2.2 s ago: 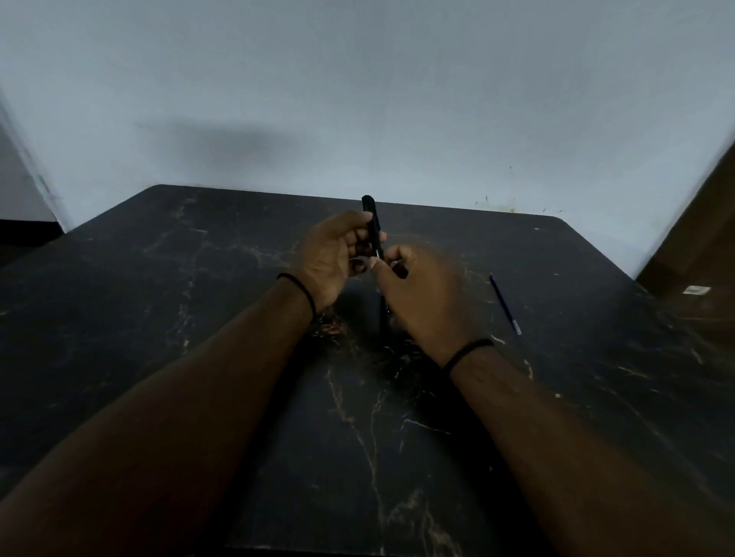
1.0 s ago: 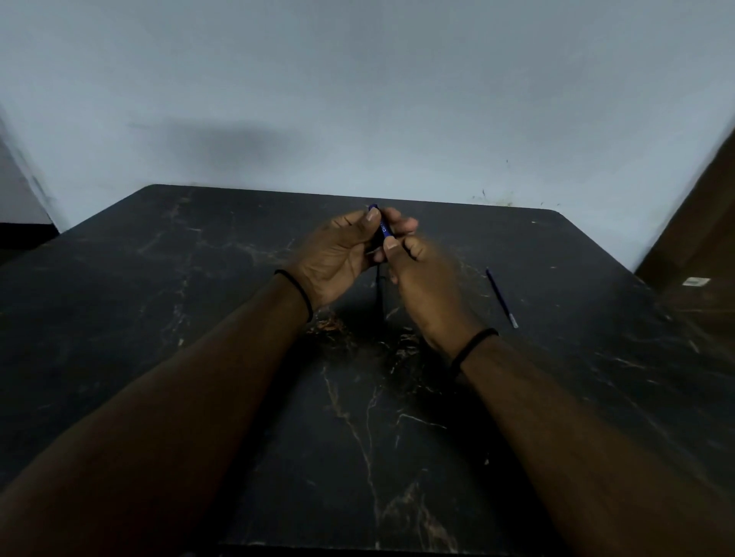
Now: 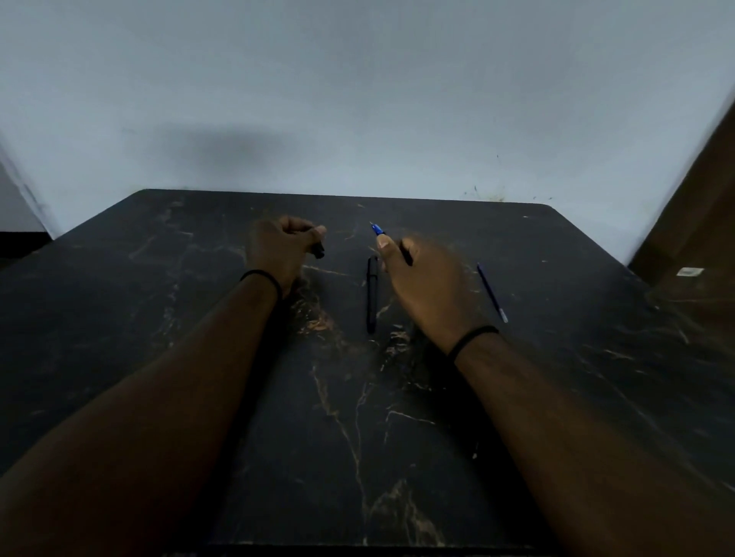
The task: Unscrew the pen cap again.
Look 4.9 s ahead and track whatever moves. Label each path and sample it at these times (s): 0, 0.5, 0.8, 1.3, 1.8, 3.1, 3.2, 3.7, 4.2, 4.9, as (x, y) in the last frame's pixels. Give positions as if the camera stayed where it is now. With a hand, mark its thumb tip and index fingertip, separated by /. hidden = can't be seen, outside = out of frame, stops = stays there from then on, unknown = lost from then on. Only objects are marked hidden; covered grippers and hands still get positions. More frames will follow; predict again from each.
black pen barrel: (404, 254) (403, 257) (405, 251) (399, 267) (398, 264) (399, 275) (399, 276) (400, 280) (402, 275) (401, 274)
black pen cap with blue clip: (317, 246) (313, 270) stops
black pen grip with blue tip: (381, 234) (378, 236) (383, 226) (378, 219) (374, 213) (369, 220) stops
left hand: (323, 226)/(318, 233) (318, 249)/(309, 261) (324, 209)/(323, 219) (374, 221)/(396, 217) (374, 211)/(385, 212) (368, 212)/(387, 207) (367, 212)/(387, 206) (371, 213)/(390, 209) (372, 214)/(392, 210) (366, 212)/(384, 206)
right hand: (385, 234)/(400, 276) (381, 239)/(398, 278) (390, 240)/(391, 267) (391, 237)/(369, 259) (386, 233)/(382, 259) (375, 252)/(382, 254) (376, 244)/(378, 252) (377, 243)/(380, 249) (380, 236)/(378, 248) (386, 243)/(377, 253)

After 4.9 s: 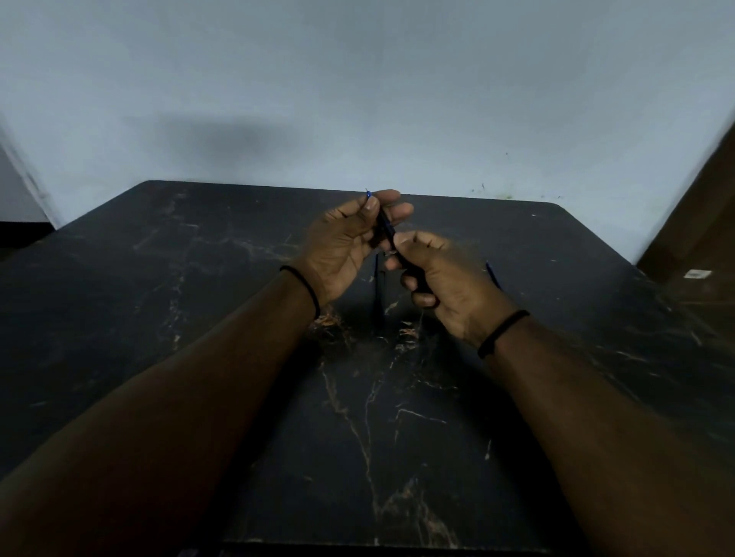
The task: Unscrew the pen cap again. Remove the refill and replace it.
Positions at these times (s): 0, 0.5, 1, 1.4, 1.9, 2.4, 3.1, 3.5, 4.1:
black pen grip with blue tip: (378, 211) (379, 213) (378, 211) (378, 212) (380, 214) (379, 214) (332, 208) (335, 249) (330, 265)
left hand: (376, 206)/(395, 201) (377, 207)/(397, 202) (376, 206)/(395, 201) (376, 207)/(395, 202) (378, 208)/(398, 204) (376, 205)/(395, 202) (330, 189)/(338, 196) (343, 222)/(339, 233) (340, 237)/(329, 244)

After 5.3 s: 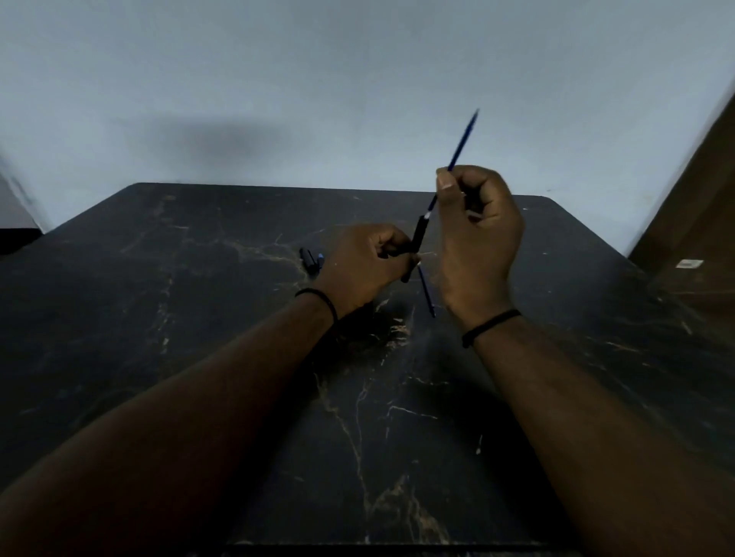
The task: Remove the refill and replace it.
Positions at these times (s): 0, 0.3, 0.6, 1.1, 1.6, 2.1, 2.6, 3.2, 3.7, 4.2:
black pen barrel: (416, 246) (402, 236) (408, 238) (408, 239) (407, 241) (405, 241) (404, 242) (401, 240) (395, 235) (363, 216)
blue ink refill: (452, 163) (469, 156) (494, 226) (482, 281) (485, 289) (477, 277) (479, 278) hidden hidden hidden
blue ink refill: (426, 289) (426, 289) (426, 289) (426, 289) (426, 289) (426, 289) (426, 289) (426, 289) (411, 276) (398, 246)
left hand: (416, 256)/(410, 256) (406, 242)/(400, 246) (411, 245)/(405, 247) (409, 244)/(402, 245) (412, 246)/(406, 248) (410, 244)/(403, 249) (410, 245)/(404, 250) (407, 244)/(401, 247) (400, 239)/(398, 244) (367, 222)/(362, 226)
right hand: (446, 181)/(445, 185) (465, 175)/(465, 179) (499, 229)/(498, 239) (487, 252)/(500, 253) (478, 281)/(493, 284) (476, 272)/(488, 275) (479, 275)/(496, 270) (440, 248)/(462, 273) (403, 283)/(421, 280) (411, 238)/(390, 234)

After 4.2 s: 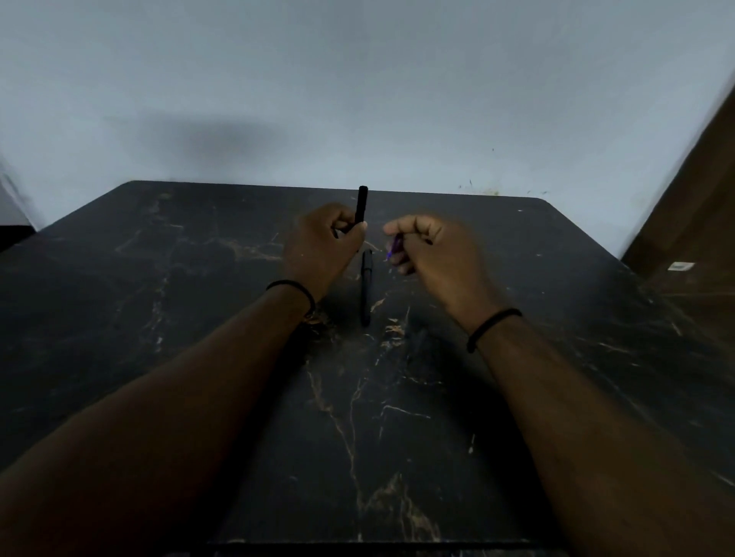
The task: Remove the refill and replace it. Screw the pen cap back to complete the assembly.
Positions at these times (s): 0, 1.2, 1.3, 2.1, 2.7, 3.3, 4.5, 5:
black pen barrel: (359, 216) (399, 226) (403, 226) (402, 240) (398, 253) (392, 264) (402, 254) (402, 253)
black pen grip with blue tip: hidden hidden hidden hidden (324, 214) (335, 218) (368, 230) (366, 228)
blue ink refill: (394, 246) (408, 184) (410, 181) (405, 189) (363, 224) (358, 239) hidden hidden
left hand: (363, 222)/(358, 226) (394, 232)/(399, 231) (393, 233)/(397, 227) (317, 253)/(304, 254) (317, 204)/(327, 207) (325, 206)/(335, 213) (361, 215)/(361, 226) (362, 218)/(362, 228)
right hand: (406, 238)/(386, 234) (400, 218)/(406, 212) (402, 215)/(409, 217) (396, 224)/(404, 231) (378, 247)/(382, 253) (374, 259)/(377, 264) (380, 254)/(388, 252) (384, 250)/(388, 254)

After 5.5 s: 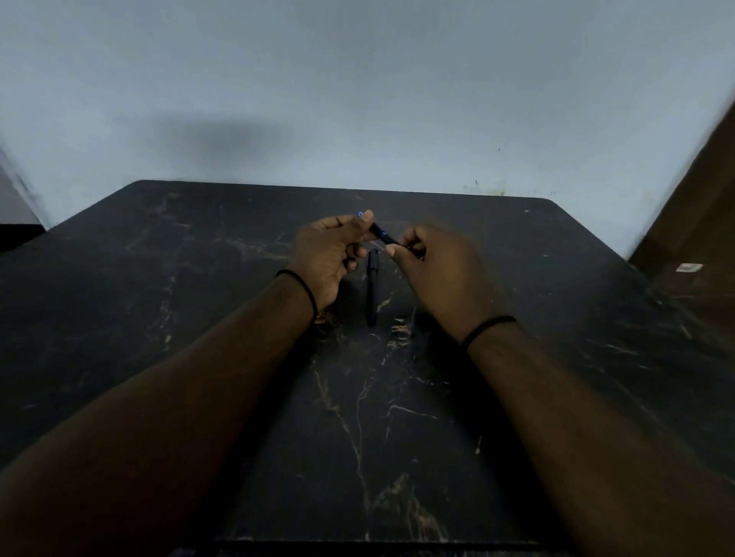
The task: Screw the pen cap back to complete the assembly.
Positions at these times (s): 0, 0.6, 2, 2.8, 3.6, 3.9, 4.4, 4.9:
black pen grip with blue tip: (373, 226) (376, 226) (374, 224) (375, 227) (370, 218) (376, 207) (369, 210) (365, 219)
left hand: (369, 218)/(370, 227) (372, 220)/(375, 227) (368, 221)/(373, 223) (369, 225)/(377, 223) (375, 212)/(380, 218) (320, 180)/(338, 206) (312, 248)/(298, 254) (318, 213)/(330, 214)
right hand: (390, 244)/(400, 254) (398, 242)/(398, 262) (395, 246)/(402, 259) (391, 252)/(403, 255) (386, 247)/(385, 264) (387, 240)/(391, 260) (384, 242)/(390, 261) (380, 248)/(386, 267)

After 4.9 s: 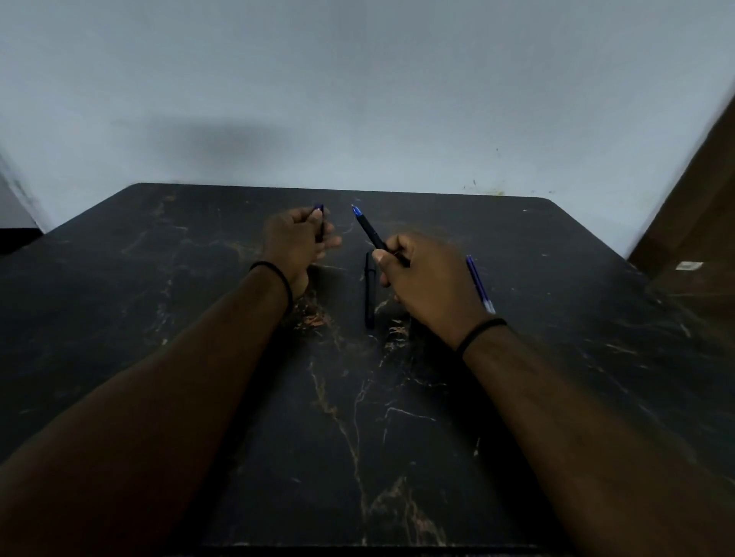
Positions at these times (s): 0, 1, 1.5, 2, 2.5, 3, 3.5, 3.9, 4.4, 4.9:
black pen barrel: (393, 254) (391, 261) (395, 256) (390, 260) (395, 276) (384, 287) (378, 288) (377, 289) (378, 289) (383, 293)
black pen cap with blue clip: (319, 222) (358, 233) (363, 225) (367, 226) (387, 263) (382, 262) stops
left hand: (316, 214)/(327, 215) (349, 213)/(360, 221) (363, 213)/(370, 220) (352, 205)/(360, 220) (364, 254)/(361, 264) (368, 257)/(365, 264) (367, 257)/(364, 263) (365, 257)/(363, 263) (364, 255)/(363, 262) (357, 243)/(354, 259)
right hand: (377, 249)/(384, 268) (373, 255)/(380, 273) (380, 251)/(391, 272) (384, 251)/(382, 269) (399, 275)/(406, 285) (385, 271)/(393, 279) (380, 273)/(388, 279) (379, 273)/(385, 277) (380, 267)/(388, 282) (468, 241)/(480, 245)

